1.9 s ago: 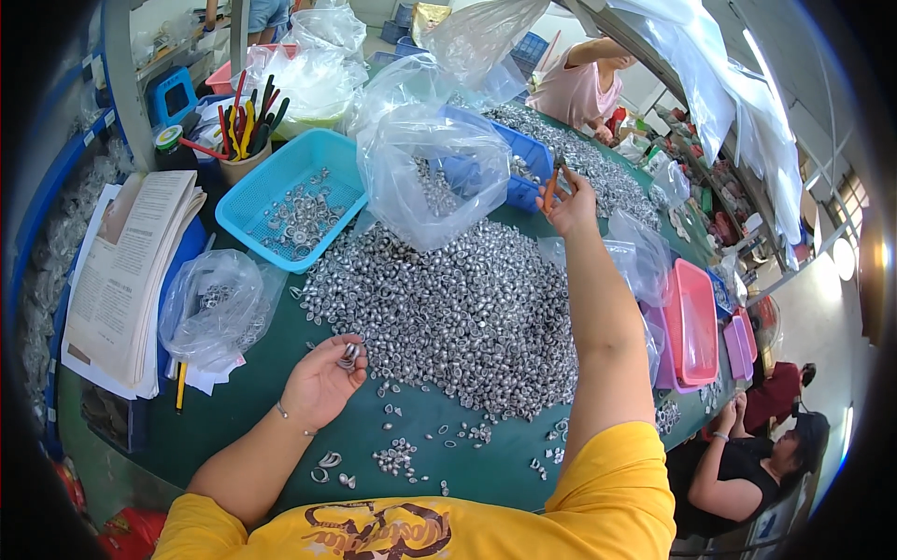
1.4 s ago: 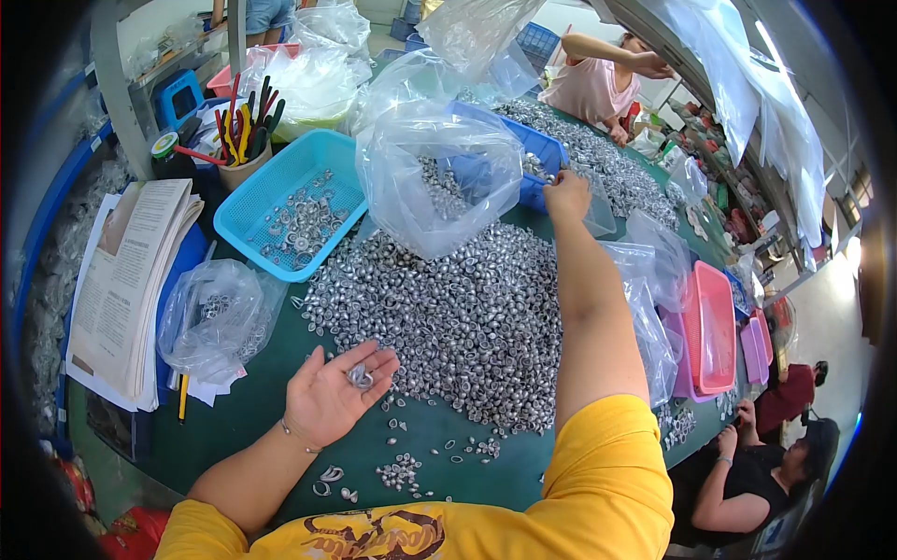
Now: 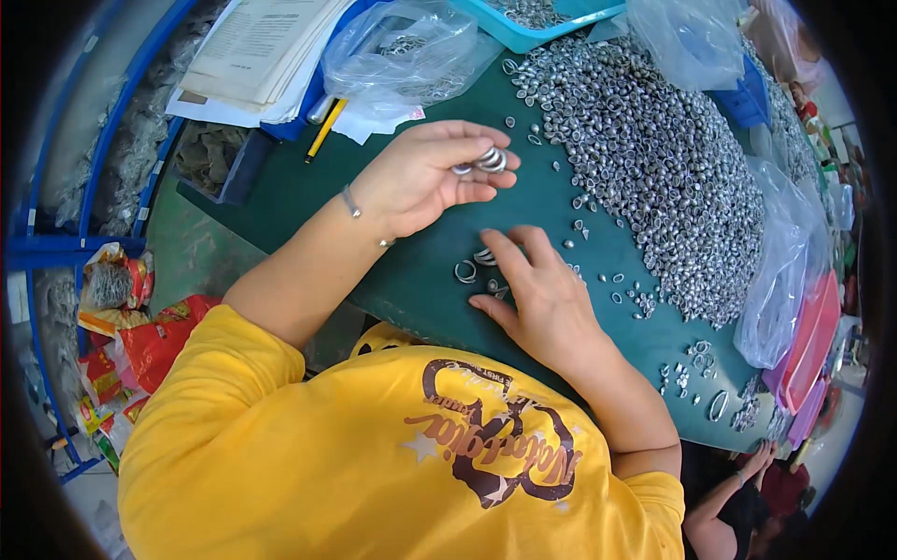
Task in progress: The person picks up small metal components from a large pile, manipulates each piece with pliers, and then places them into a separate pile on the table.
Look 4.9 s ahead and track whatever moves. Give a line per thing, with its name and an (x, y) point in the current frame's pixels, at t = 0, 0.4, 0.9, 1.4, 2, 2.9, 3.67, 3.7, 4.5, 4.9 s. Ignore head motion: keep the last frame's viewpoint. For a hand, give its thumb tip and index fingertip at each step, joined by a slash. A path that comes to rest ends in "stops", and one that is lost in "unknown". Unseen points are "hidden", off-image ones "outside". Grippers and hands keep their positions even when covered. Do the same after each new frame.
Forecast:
bunch of silver rings: (485, 161) (431, 212) (462, 219) (613, 194) (731, 184) (741, 182) (759, 170) (763, 172) (811, 211) (808, 212)
round silver ring: (465, 272) (465, 272) (465, 272) (517, 253) hidden hidden hidden hidden hidden hidden
wide silver ring: (485, 258) (516, 253) (522, 256) (654, 218) hidden hidden hidden hidden hidden hidden
small silver ring piece: (496, 288) (496, 288) (529, 271) (657, 247) hidden hidden hidden hidden hidden hidden
left hand: (483, 134)/(504, 141) (454, 220)/(462, 220) (492, 230)/(495, 233) (503, 268)/(511, 245) (749, 145)/(753, 157) (757, 156)/(757, 153) (751, 144)/(752, 141) (749, 140)/(750, 137) (582, 174)/(590, 176) (582, 175)/(590, 178)
right hand: (494, 293)/(494, 239) (519, 257)/(522, 248) (535, 255)/(528, 245) (657, 212)/(643, 201) (751, 199)/(743, 164) (764, 197)/(757, 162) (770, 159)/(768, 152) (774, 157)/(772, 152) (817, 190)/(814, 187) (813, 191)/(808, 188)

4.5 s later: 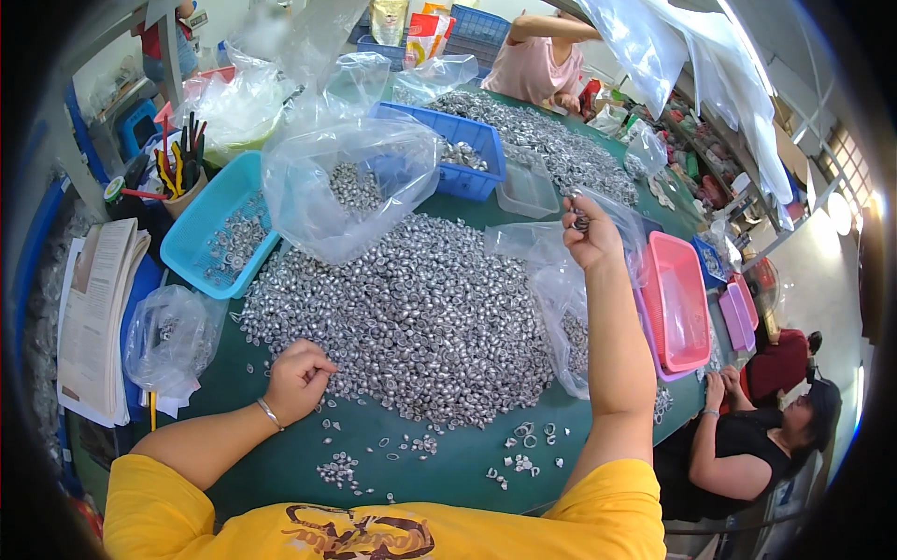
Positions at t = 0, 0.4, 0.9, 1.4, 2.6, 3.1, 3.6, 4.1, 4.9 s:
bunch of silver rings: (580, 221) (573, 230) (565, 195) (574, 151) hidden hidden hidden hidden hidden
small silver oval piece: hidden hidden hidden hidden hidden (430, 452) (387, 453) (395, 451) (366, 488)
left hand: (324, 371)/(328, 371) (323, 372)/(327, 374) (323, 375)/(327, 376) (323, 377)/(327, 379) (291, 339)/(294, 332) (267, 419)/(269, 412) (316, 458)/(314, 443) (350, 477)/(358, 472) (351, 493)/(355, 487)
right hand: (576, 198)/(573, 196) (568, 207)/(562, 208) (557, 176)/(553, 180) (600, 137)/(581, 137) (576, 435)/(576, 428) (444, 454)/(441, 449) (397, 455)/(392, 452) (409, 456)/(401, 449) (369, 478)/(364, 471)

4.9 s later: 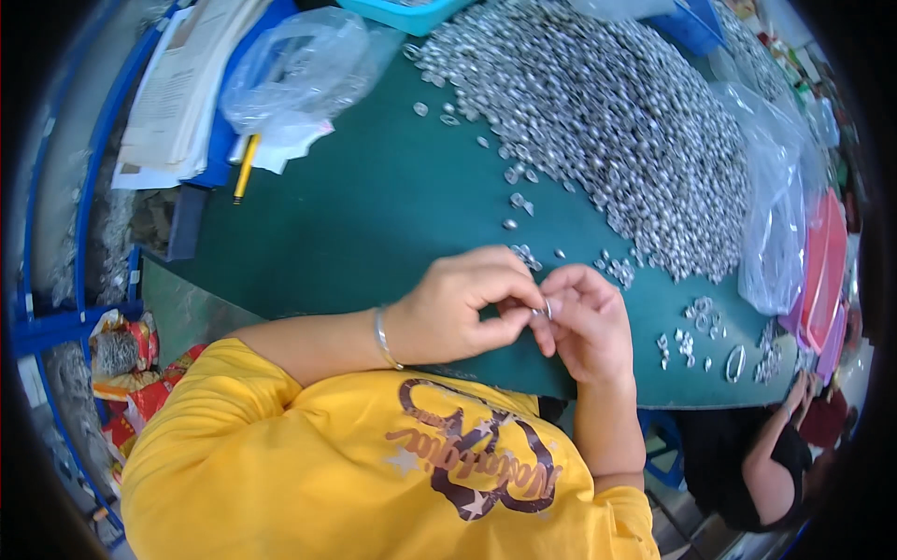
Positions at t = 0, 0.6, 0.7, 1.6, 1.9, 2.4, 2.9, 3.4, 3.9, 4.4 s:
small silver oval shell: hidden hidden hidden (518, 233) (541, 252) (570, 254) (542, 222) hidden hidden hidden
left hand: (522, 311)/(536, 302) (496, 278)/(499, 279) (346, 63)/(345, 59) (472, 163)/(482, 161) (470, 181)/(480, 184) (464, 183)/(474, 184) (467, 180)/(477, 182) (473, 181)/(483, 183) unknown
right hand: (553, 295)/(548, 284) (546, 304)/(555, 263) (583, 281)/(586, 256) (524, 238)/(524, 224) (540, 258)/(545, 244) (579, 257)/(570, 250) (538, 230)/(540, 215) (578, 211)/(581, 204) (572, 180)/(568, 173) (559, 187)/(555, 181)

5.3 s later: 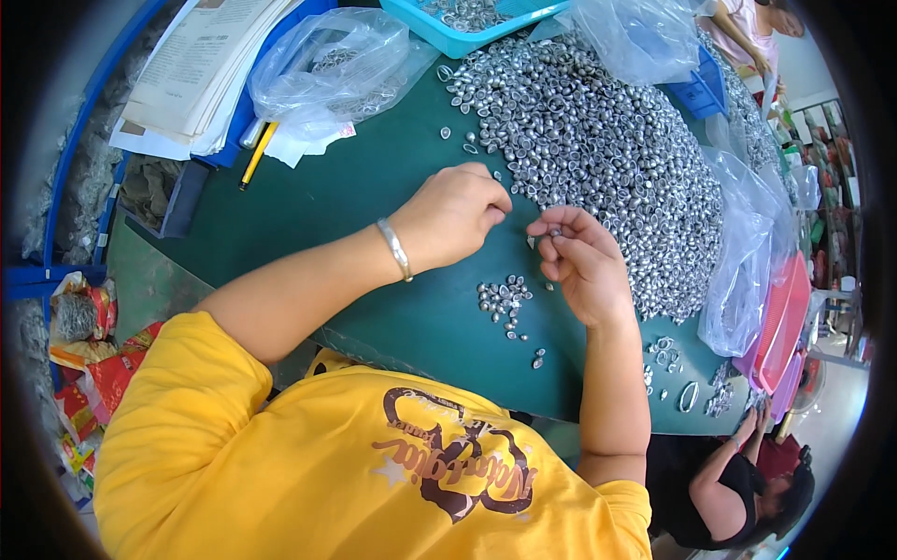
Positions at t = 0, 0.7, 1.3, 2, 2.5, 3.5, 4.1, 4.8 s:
small silver oval shell: (554, 234) (544, 266) (525, 256) (528, 256) (480, 185) (526, 232) hidden hidden
handful of silver oval shells: hidden hidden hidden hidden (465, 200) hidden (460, 185) (494, 247)
left hand: (497, 216)/(505, 195) (513, 247)/(521, 239) (528, 266)/(535, 247) (517, 257)/(532, 245) (483, 181)/(493, 182) (512, 224)/(521, 228) (461, 163)/(472, 162) (533, 272)/(532, 255)
right hand: (559, 225)/(546, 215) (559, 250)/(545, 252) (543, 257)/(545, 244) (533, 264)/(534, 257) (597, 247)/(594, 240) (538, 212)/(539, 208) (533, 229)/(535, 224) (557, 243)/(539, 254)

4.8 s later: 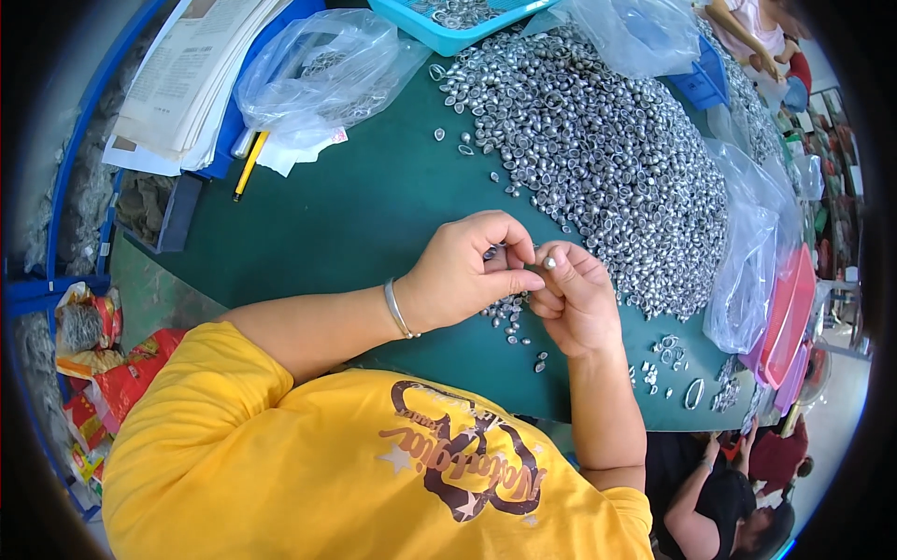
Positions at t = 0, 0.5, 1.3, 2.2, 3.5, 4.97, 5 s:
small silver oval shell: (549, 262) (572, 260) (607, 258) hidden hidden hidden hidden
handful of silver oval shells: (492, 252) (489, 208) (484, 148) hidden (458, 175) (447, 174) (446, 152)
left hand: (533, 277)/(531, 260) (489, 196)/(485, 188) (511, 158)/(502, 158) (494, 167)/(501, 173) (497, 187)/(492, 185) (496, 180)/(500, 163) (493, 158)/(495, 143)
right hand: (557, 247)/(539, 258) (549, 200)/(554, 203) (614, 221)/(613, 225) (569, 207)/(560, 213) (592, 207)/(586, 201) (573, 222)/(563, 215) (577, 224)/(567, 217)

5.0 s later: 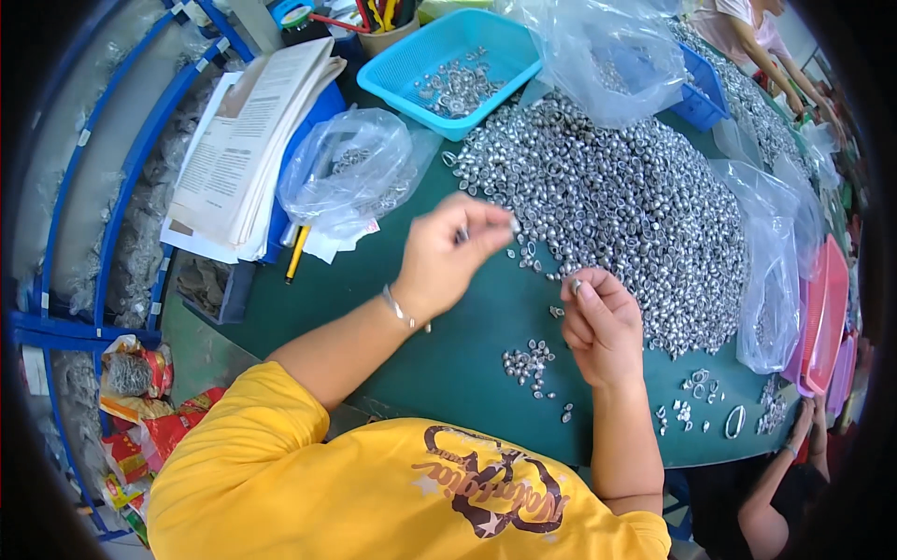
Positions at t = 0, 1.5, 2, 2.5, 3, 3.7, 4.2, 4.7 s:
handful of silver oval shells: (461, 235) (513, 291) (504, 277) hidden hidden (522, 295) (511, 302) hidden
left hand: (502, 235)/(503, 221) (540, 301)/(542, 291) (515, 255)/(517, 253) (547, 272)/(547, 266) (535, 269)/(543, 272) (540, 300)/(553, 293) (523, 282)/(536, 285) (583, 289)/(586, 286)
right hand: (585, 284)/(575, 278) (571, 275)/(570, 266) (574, 285)/(582, 276) (576, 288)/(585, 282) (567, 292)/(574, 277) (663, 273)/(650, 276) (604, 305)/(605, 296) (609, 298)/(607, 290)

